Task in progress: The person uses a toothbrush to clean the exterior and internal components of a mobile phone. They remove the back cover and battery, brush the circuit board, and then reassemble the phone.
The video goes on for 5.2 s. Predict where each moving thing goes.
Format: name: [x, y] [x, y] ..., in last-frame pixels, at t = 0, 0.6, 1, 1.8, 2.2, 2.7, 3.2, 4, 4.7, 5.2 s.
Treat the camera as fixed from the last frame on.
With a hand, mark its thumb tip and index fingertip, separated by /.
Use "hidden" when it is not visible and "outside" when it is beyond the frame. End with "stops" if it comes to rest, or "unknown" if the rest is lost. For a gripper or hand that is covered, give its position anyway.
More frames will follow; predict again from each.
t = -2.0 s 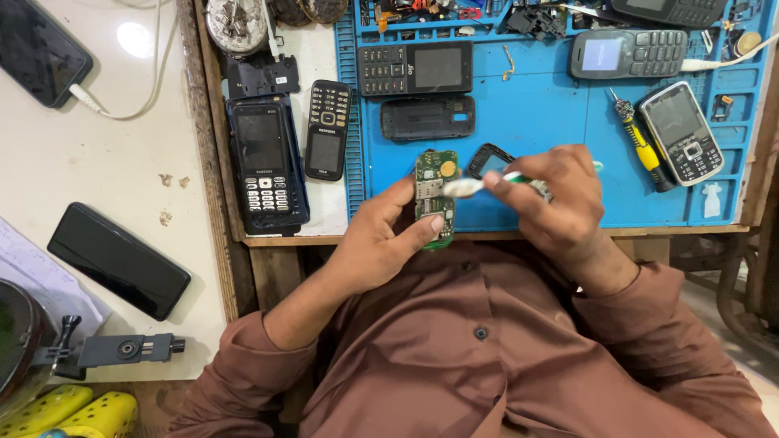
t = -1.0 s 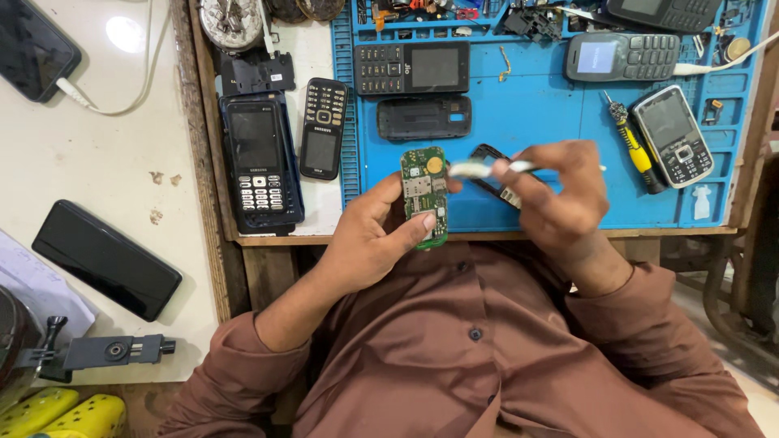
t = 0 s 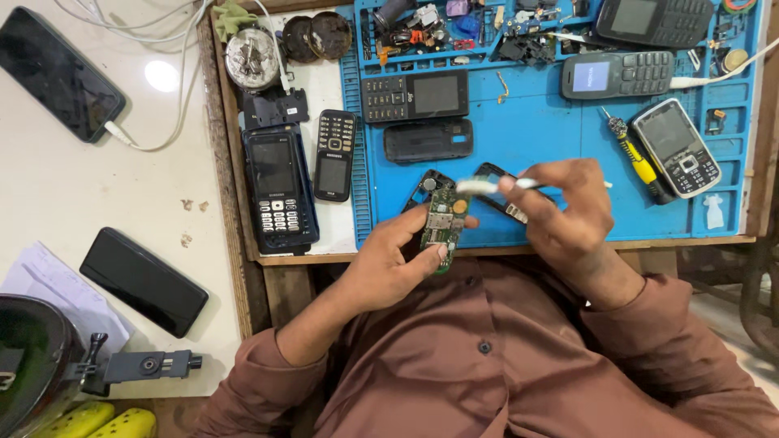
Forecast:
green and white toothbrush: [531, 184] [537, 177] [528, 180] [492, 206] [500, 198] [507, 199] [500, 193] [489, 208] [497, 199] [497, 199]
phone circuit board with screen and keypad: [443, 229] [445, 231] [440, 228] [434, 215] [434, 212] [422, 204] [412, 197] [410, 193] [418, 192] [416, 201]
left hand: [444, 251]/[466, 217] [442, 252]/[465, 217] [440, 248]/[463, 216] [443, 240]/[447, 191] [442, 238]/[445, 188] [432, 230]/[434, 180] [426, 220]/[425, 170] [416, 215]/[422, 166] [423, 214]/[431, 173] [418, 216]/[424, 169]
right hand: [504, 194]/[496, 186] [519, 190]/[501, 178] [515, 186]/[498, 175] [487, 213]/[466, 205] [488, 208]/[466, 199] [503, 204]/[479, 197] [492, 197]/[477, 191] [489, 210]/[469, 203] [497, 205]/[472, 196] [498, 206]/[473, 197]

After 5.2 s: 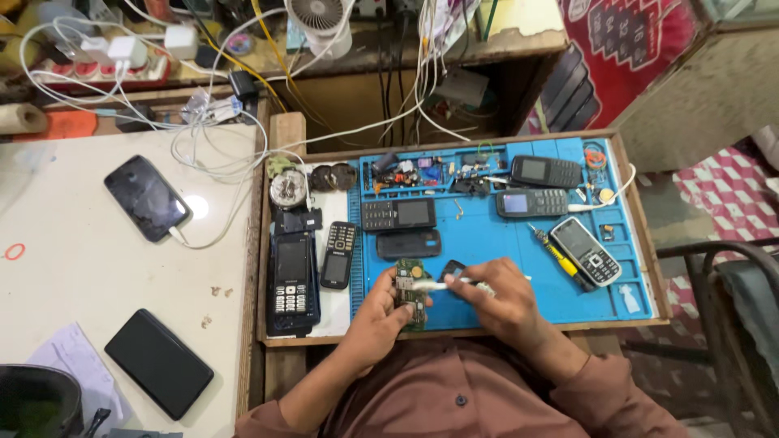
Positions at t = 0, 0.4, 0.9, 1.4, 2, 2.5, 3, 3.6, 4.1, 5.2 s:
green and white toothbrush: [465, 281] [466, 276] [465, 274] [462, 274] [462, 265] [461, 270] [470, 261] [470, 270] [463, 270] [460, 277]
left hand: [412, 306]/[416, 272] [423, 297]/[415, 273] [431, 307]/[412, 273] [433, 311]/[422, 271] [427, 304]/[416, 258] [427, 306]/[414, 255] [425, 308]/[412, 256] [410, 286]/[424, 261] [397, 277]/[426, 265] [385, 276]/[427, 270]
right hand: [468, 289]/[447, 277] [466, 288]/[445, 275] [467, 284]/[445, 275] [467, 284]/[442, 273] [461, 273]/[442, 263] [459, 278]/[442, 265] [463, 270]/[448, 257] [466, 278]/[453, 266] [462, 281]/[447, 271] [466, 285]/[440, 274]

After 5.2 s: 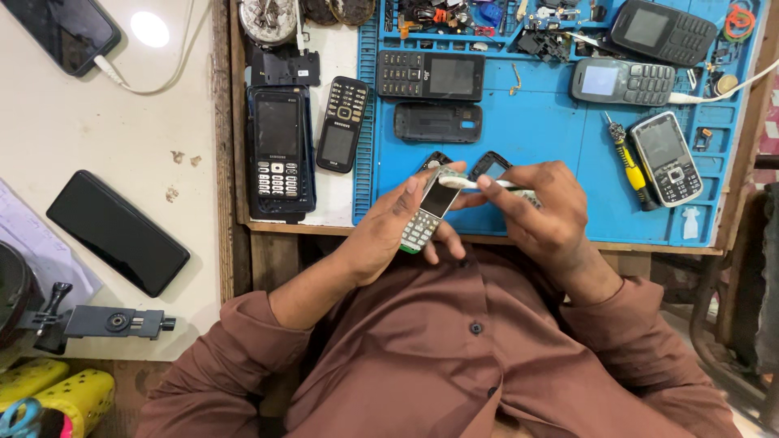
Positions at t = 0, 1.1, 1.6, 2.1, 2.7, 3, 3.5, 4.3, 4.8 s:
green and white toothbrush: [502, 185] [506, 191] [510, 190] [510, 193] [504, 195] [500, 202] [515, 199] [506, 212] [521, 198]
phone circuit board with screen and keypad: [430, 212] [437, 222] [440, 220] [440, 220] [447, 209] [448, 214] [454, 232] [445, 231] [445, 232]
left hand: [407, 178]/[457, 167] [435, 198]/[461, 164] [441, 204]/[466, 168] [436, 200]/[461, 168] [433, 196]/[455, 161] [439, 204]/[454, 164] [451, 221]/[465, 174] [445, 229]/[456, 177] [452, 238]/[460, 178]
right hand: [504, 194]/[480, 180] [499, 197]/[485, 183] [500, 194]/[488, 182] [498, 195]/[489, 182] [495, 195]/[485, 185] [498, 204]/[483, 193] [509, 205]/[492, 196] [503, 212]/[488, 204] [507, 192]/[498, 183]

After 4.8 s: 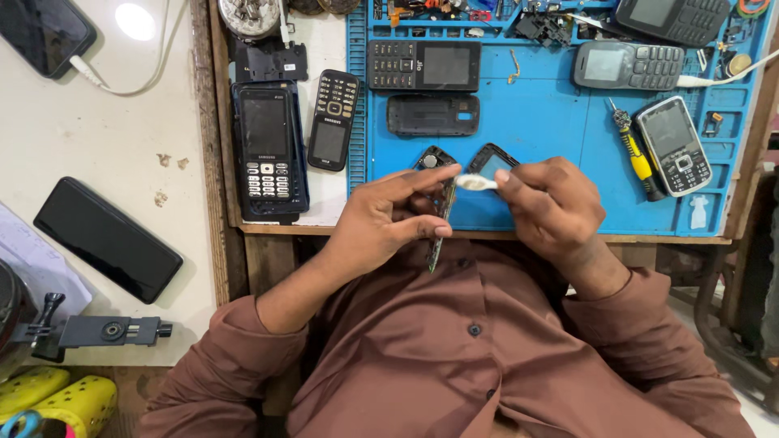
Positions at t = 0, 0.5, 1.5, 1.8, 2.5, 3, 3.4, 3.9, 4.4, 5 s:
green and white toothbrush: [521, 187] [523, 191] [526, 203] [520, 214] [515, 189] [492, 199] [479, 214] [482, 208] [524, 168] [517, 208]
phone circuit board with screen and keypad: [442, 224] [444, 223] [456, 227] [455, 225] [437, 205] [407, 171] [416, 174] [414, 172] [417, 176] [429, 190]
left hand: [449, 231]/[456, 167] [450, 237]/[453, 167] [455, 258]/[467, 175] [450, 254]/[471, 187] [422, 198]/[440, 156] [390, 161]/[401, 128] [402, 169]/[409, 133] [399, 168]/[413, 134] [401, 168]/[415, 136] [414, 181]/[424, 144]
right hand: [506, 180]/[496, 173] [505, 181]/[496, 176] [501, 194]/[502, 186] [500, 208]/[505, 208] [501, 189]/[491, 180] [487, 202]/[469, 196] [476, 224]/[459, 216] [478, 220]/[460, 210] [508, 167]/[501, 160] [464, 233]/[465, 211]

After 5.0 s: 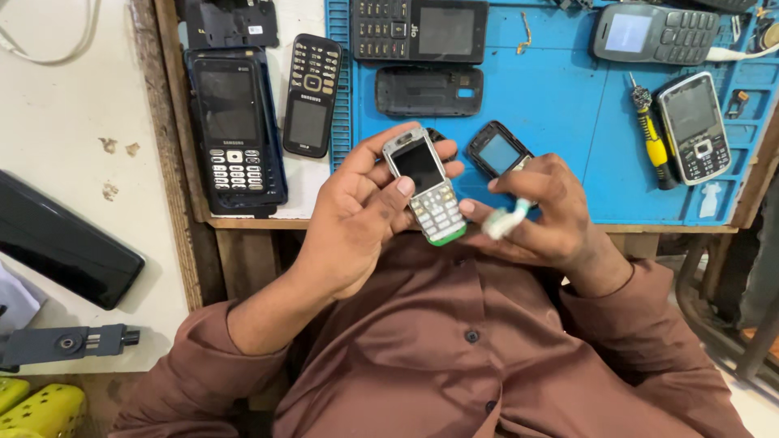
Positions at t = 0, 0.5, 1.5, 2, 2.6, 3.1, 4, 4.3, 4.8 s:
green and white toothbrush: [523, 204] [530, 243] [525, 238] [547, 225] [669, 108] [569, 80] [578, 101] stops
phone circuit board with screen and keypad: [425, 186] [437, 192] [437, 193] [411, 168] [385, 170] [397, 184] stops
left hand: [407, 177]/[418, 130] [424, 193]/[433, 133] [424, 198]/[431, 134] [399, 175]/[395, 114] [380, 156]/[377, 105] [395, 169]/[392, 117] [393, 162]/[397, 116] [395, 157]/[394, 113] [398, 157]/[398, 115]
right hand: [462, 230]/[464, 209] [479, 219]/[462, 226] [478, 220]/[461, 223] [488, 211]/[484, 207] [622, 127]/[643, 79] [567, 110]/[550, 85] [513, 208]/[538, 173] [519, 202]/[539, 175] [522, 199]/[542, 179]

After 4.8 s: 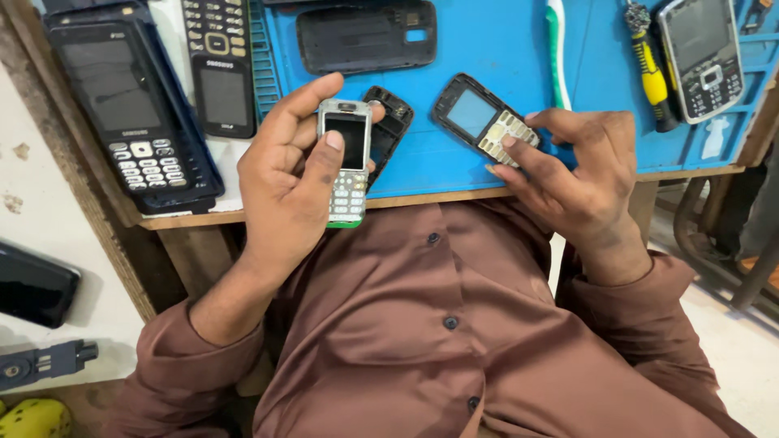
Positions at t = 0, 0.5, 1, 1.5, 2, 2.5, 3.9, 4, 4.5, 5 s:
phone circuit board with screen and keypad: [344, 164] [345, 165] [347, 164] [347, 164] [343, 157] [375, 149] [390, 174] [390, 174] [408, 170] [409, 170]
black phone front cover with keypad: [486, 123] [486, 123] [486, 123] [479, 132] [531, 99] [462, 119] [429, 152] [426, 156] [415, 169] [417, 169]
left hand: [338, 133]/[334, 79] [335, 138]/[330, 86] [338, 137]/[333, 85] [336, 138]/[329, 87] [331, 136]/[321, 74] [364, 149]/[354, 74] [385, 187]/[381, 105] [396, 186]/[383, 109] [415, 199]/[383, 117] [415, 202]/[387, 116]
right hand: [491, 166]/[511, 142] [492, 165]/[501, 144] [487, 172]/[508, 139] [487, 174]/[507, 143] [568, 128]/[559, 131] [499, 151]/[482, 151] [452, 185]/[454, 125] [448, 188]/[447, 128] [435, 219]/[431, 137] [432, 226]/[425, 142]

